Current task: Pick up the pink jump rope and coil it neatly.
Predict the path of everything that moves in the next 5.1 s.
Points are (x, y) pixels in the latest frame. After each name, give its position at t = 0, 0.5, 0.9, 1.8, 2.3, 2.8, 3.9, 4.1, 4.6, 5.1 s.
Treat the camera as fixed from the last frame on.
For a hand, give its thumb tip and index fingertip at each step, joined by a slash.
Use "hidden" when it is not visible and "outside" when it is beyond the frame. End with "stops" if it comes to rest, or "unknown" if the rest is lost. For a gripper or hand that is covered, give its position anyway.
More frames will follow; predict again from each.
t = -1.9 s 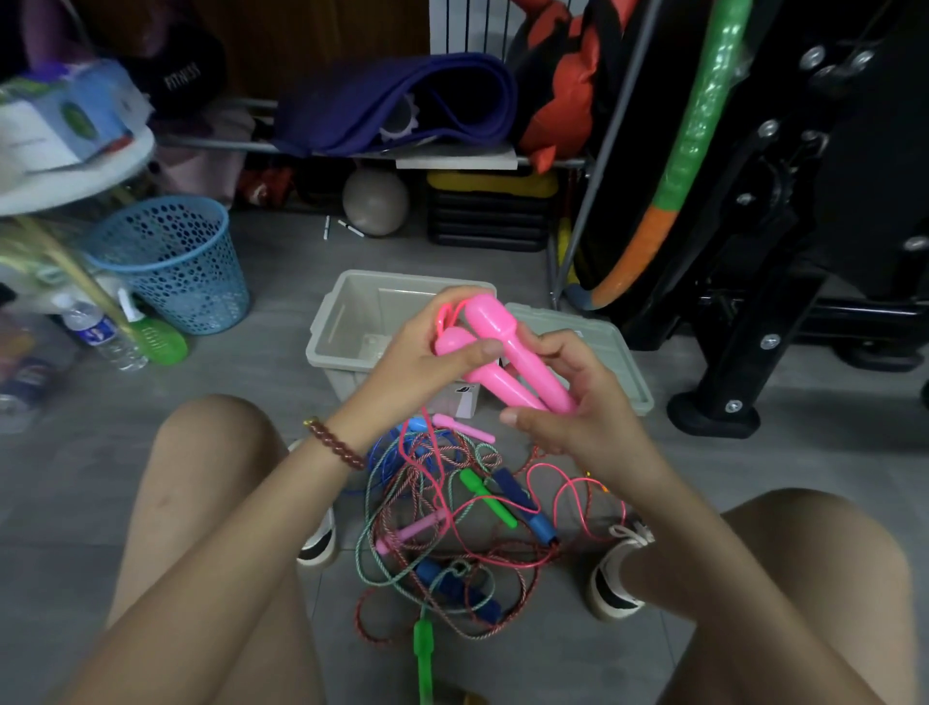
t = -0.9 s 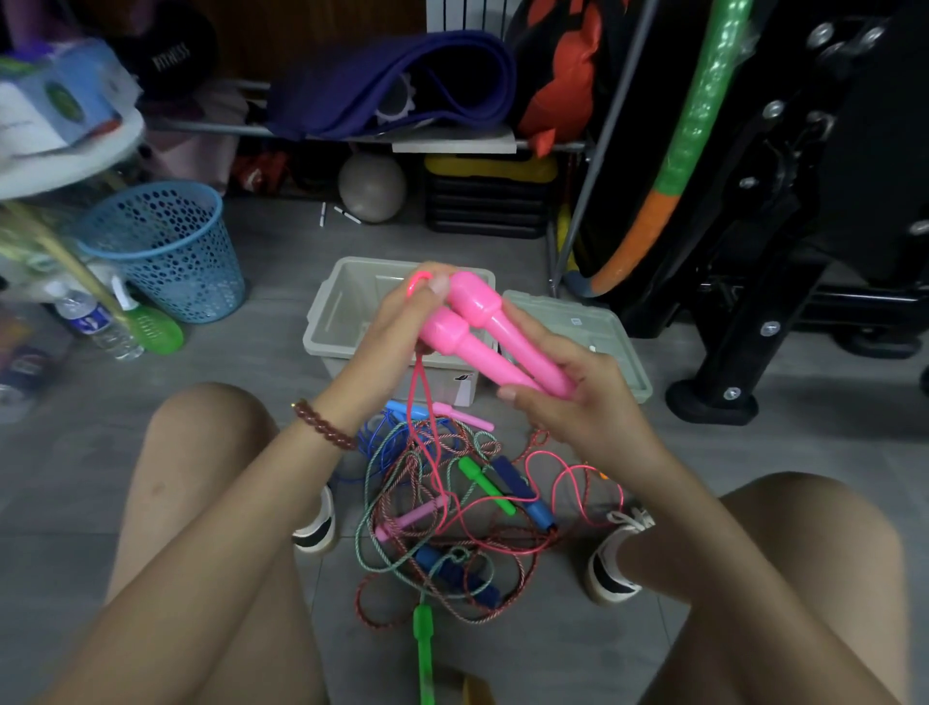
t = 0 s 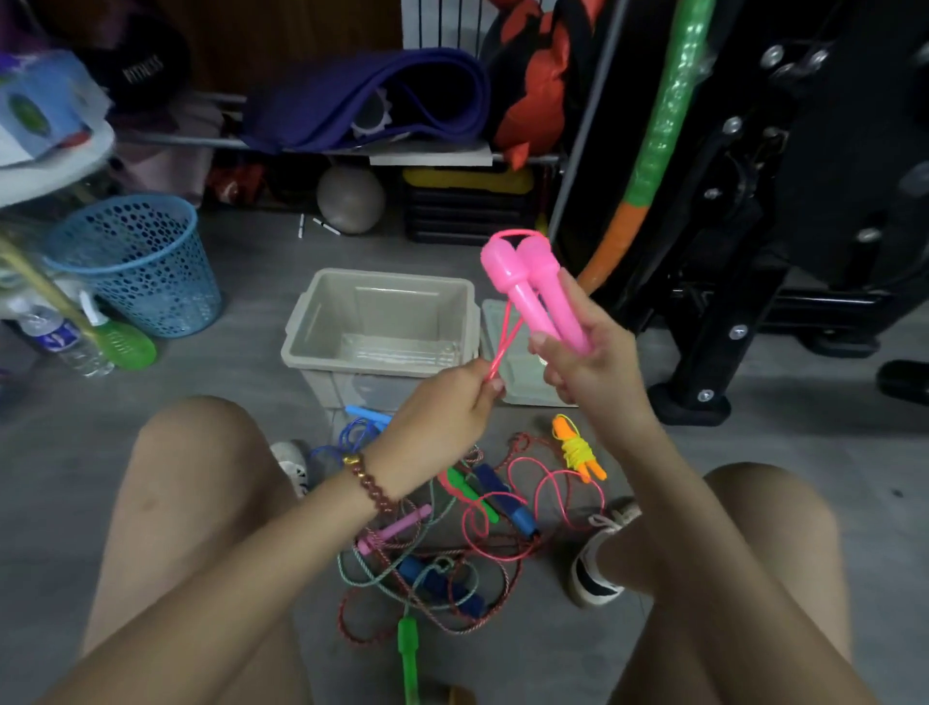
pink jump rope with thick pink handles: (534, 295) (476, 388) (452, 457) (495, 402) (509, 377) (506, 380) (472, 389) (478, 382) (480, 374) (479, 417)
left hand: (500, 373)/(501, 389) (475, 391)/(453, 379) (445, 426)/(436, 407) (443, 319)/(450, 339) (445, 314)/(463, 317) (442, 327)/(456, 330) (411, 323)/(430, 361) (427, 337)/(450, 335) (442, 341)/(461, 319) (444, 390)/(458, 378)
right hand: (534, 336)/(562, 264) (512, 403)/(476, 337) (497, 481)/(435, 415) (531, 450)/(491, 362) (525, 426)/(479, 393) (524, 409)/(475, 398) (499, 426)/(478, 356) (511, 415)/(494, 345) (510, 405)/(496, 330) (512, 444)/(484, 377)

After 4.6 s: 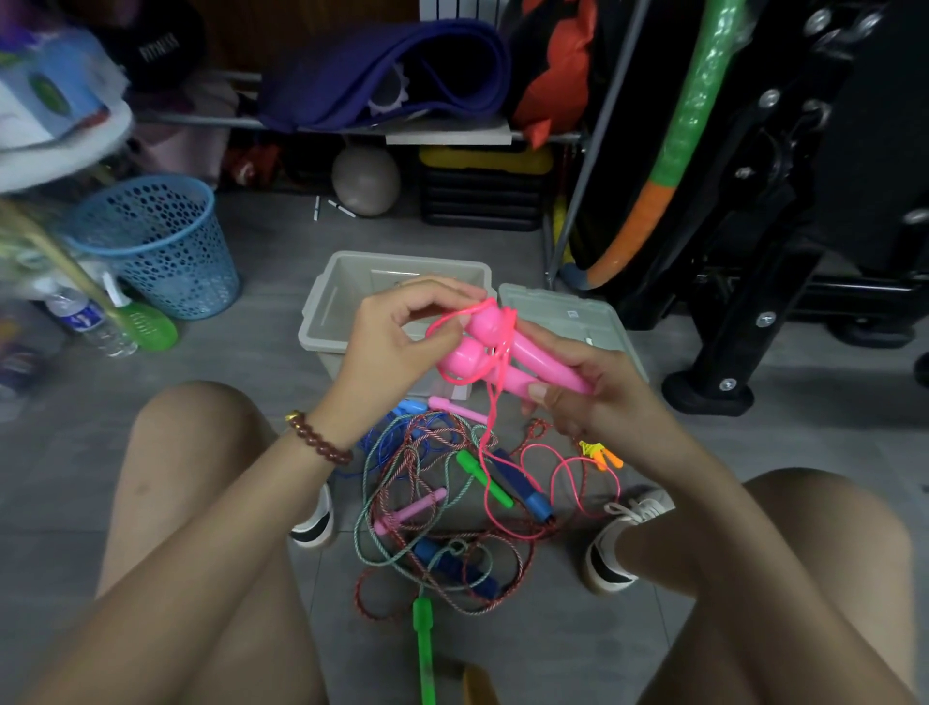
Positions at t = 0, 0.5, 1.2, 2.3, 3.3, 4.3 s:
pink jump rope with thick pink handles: (501, 358) (499, 401) (495, 422) (549, 330) (487, 430) (489, 398)
left hand: (462, 324)/(482, 301) (464, 373)/(478, 361) (474, 405)/(486, 385) (470, 305)/(492, 268) (502, 392)/(477, 388) (460, 321)/(488, 324)
right hand: (531, 390)/(518, 312) (533, 429)/(504, 360) (538, 446)/(501, 376) (568, 358)/(528, 329) (520, 438)/(475, 380) (524, 434)/(516, 388)

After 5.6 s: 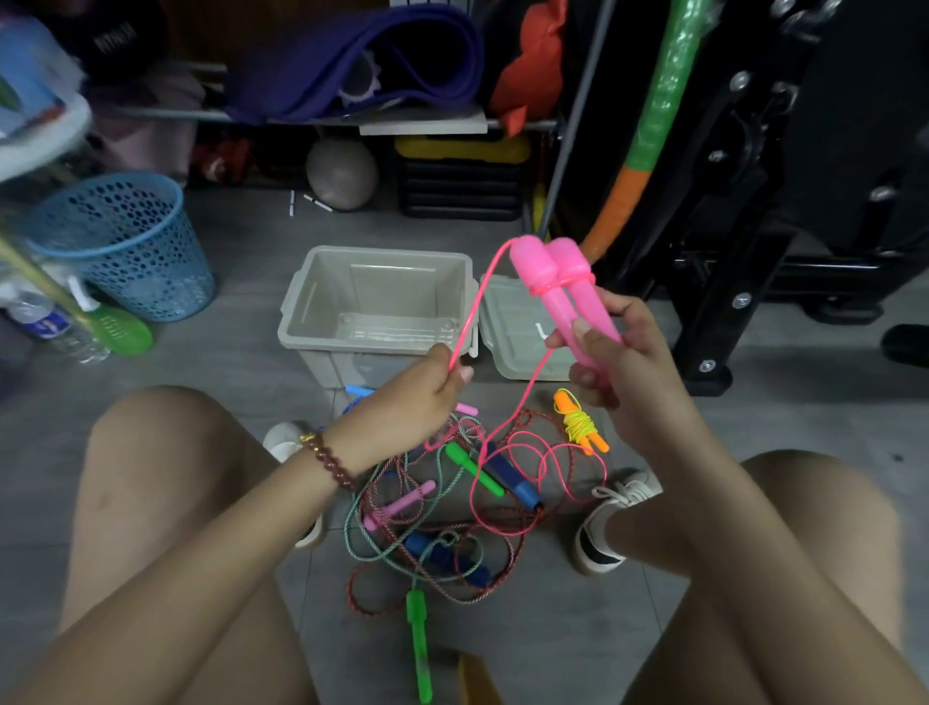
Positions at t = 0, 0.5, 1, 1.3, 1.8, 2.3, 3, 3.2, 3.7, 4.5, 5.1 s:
pink jump rope with thick pink handles: (563, 294) (561, 300) (577, 273) (512, 316) (489, 407) (511, 371) (495, 414) (493, 413) (512, 367) (499, 375) (500, 307)
left hand: (468, 364)/(455, 379) (359, 249)/(357, 259) (516, 350)/(515, 353) (492, 364)/(502, 351) (484, 357)/(474, 357) (448, 290)/(509, 315) (494, 379)/(480, 369) (490, 371)/(468, 367) (481, 378)/(494, 321) (463, 337)/(495, 336) (422, 266)/(523, 282)
right hand: (573, 319)/(579, 297) (570, 336)/(526, 348) (585, 302)/(558, 306) (536, 347)/(544, 322) (526, 425)/(491, 388) (540, 412)/(518, 356) (534, 436)/(510, 393) (533, 432)/(508, 391) (547, 395)/(532, 349) (543, 399)/(520, 353) (532, 345)/(496, 310)

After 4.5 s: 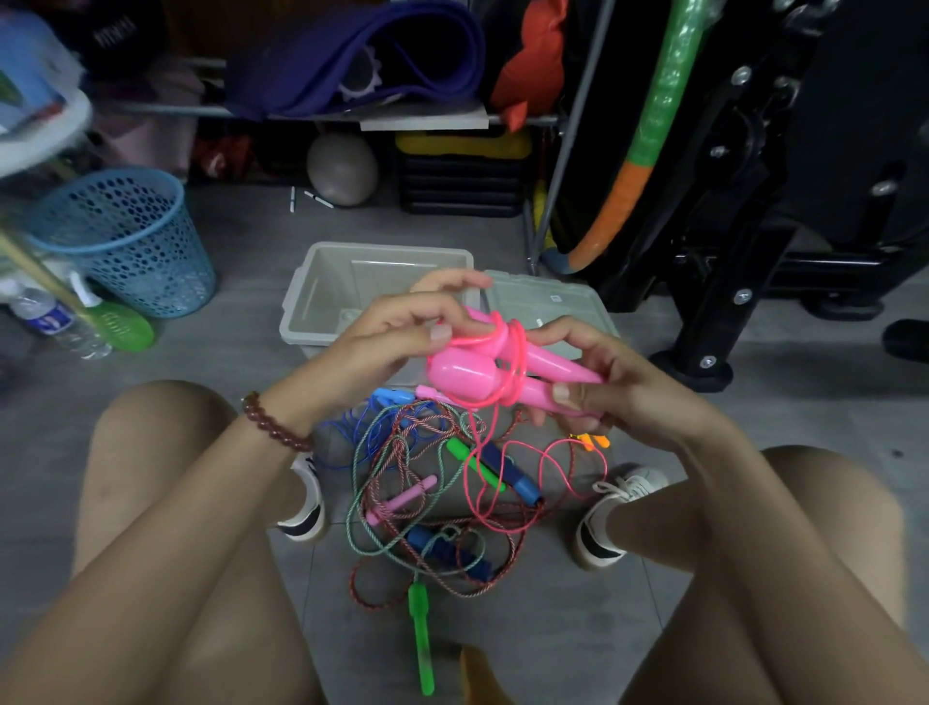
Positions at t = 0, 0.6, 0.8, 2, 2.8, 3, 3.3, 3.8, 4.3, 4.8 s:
pink jump rope with thick pink handles: (502, 368) (502, 300) (522, 278) (600, 266) (449, 426) (444, 448) (452, 431) (553, 285) (545, 289) (541, 285)
left hand: (466, 329)/(498, 329) (425, 259)/(526, 276) (497, 304)/(514, 319) (460, 336)/(432, 361) (452, 323)/(419, 326) (448, 338)/(417, 337) (449, 343)/(440, 341) (491, 361)/(478, 377) (462, 350)/(451, 373) (411, 285)/(365, 319)
right hand: (546, 392)/(522, 346) (535, 338)/(498, 303) (541, 315)/(521, 297) (607, 299)/(625, 281) (484, 441)/(479, 409) (482, 459)/(484, 435) (489, 457)/(500, 418) (563, 322)/(582, 259) (559, 323)/(568, 272) (553, 322)/(580, 275)

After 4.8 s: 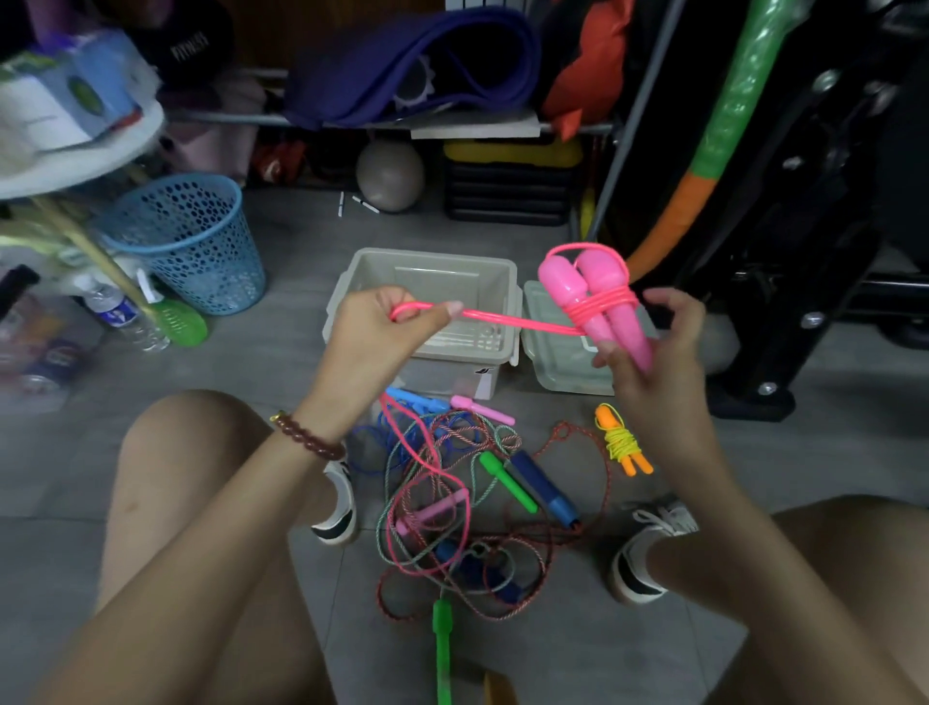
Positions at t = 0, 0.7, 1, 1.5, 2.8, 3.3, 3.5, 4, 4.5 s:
pink jump rope with thick pink handles: (597, 307) (508, 393) (479, 460) (492, 447) (626, 303) (603, 321) (544, 354) (595, 351) (562, 402)
left hand: (458, 302)/(409, 335) (495, 346)/(445, 351) (503, 365)/(455, 354) (479, 344)/(432, 336) (534, 371)/(514, 410) (556, 376)/(516, 416) (554, 388)/(511, 405) (493, 404)/(492, 407) (548, 378)/(484, 378)
right hand: (606, 346)/(638, 297) (533, 417)/(546, 392) (503, 473)/(487, 427) (523, 468)/(518, 437) (628, 343)/(663, 298) (610, 345)/(645, 330) (571, 381)/(587, 351) (619, 376)/(638, 347) (592, 418)/(597, 393)

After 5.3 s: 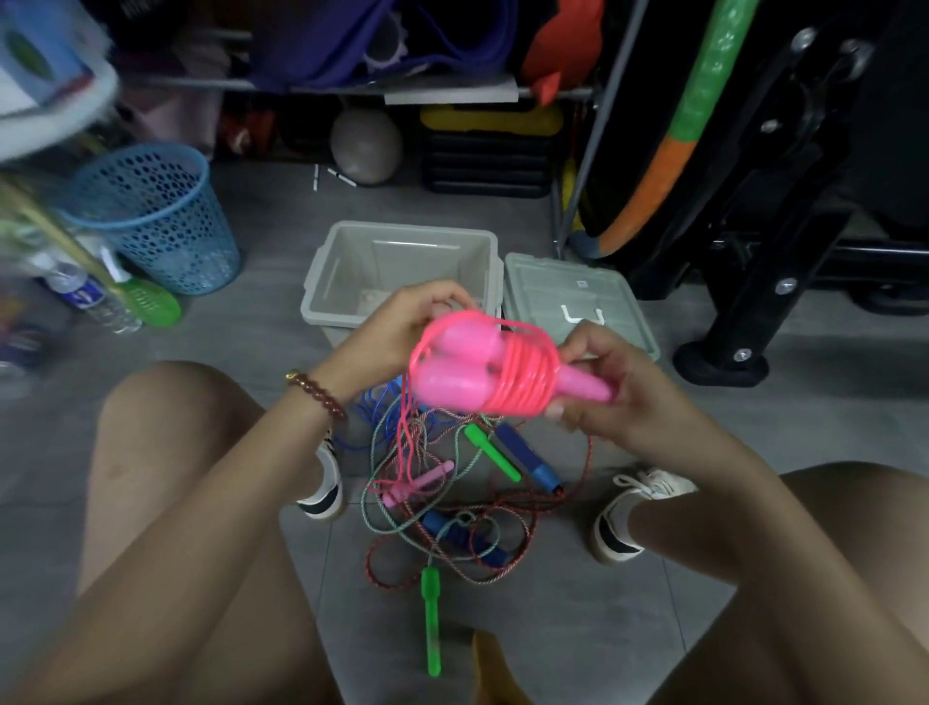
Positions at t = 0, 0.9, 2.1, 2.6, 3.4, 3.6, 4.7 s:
pink jump rope with thick pink handles: (508, 372) (606, 270) (594, 280) (475, 417) (562, 292) (609, 270) (511, 366)
left hand: (479, 344)/(481, 323) (505, 345)/(474, 379) (472, 266)/(443, 315) (490, 304)/(483, 315) (496, 352)/(490, 368) (497, 368)/(499, 379) (522, 352)/(481, 345)
right hand: (544, 416)/(558, 376) (612, 299)/(646, 286) (598, 310)/(631, 311) (504, 435)/(514, 406) (573, 318)/(605, 316) (613, 292)/(630, 291) (516, 385)/(538, 366)

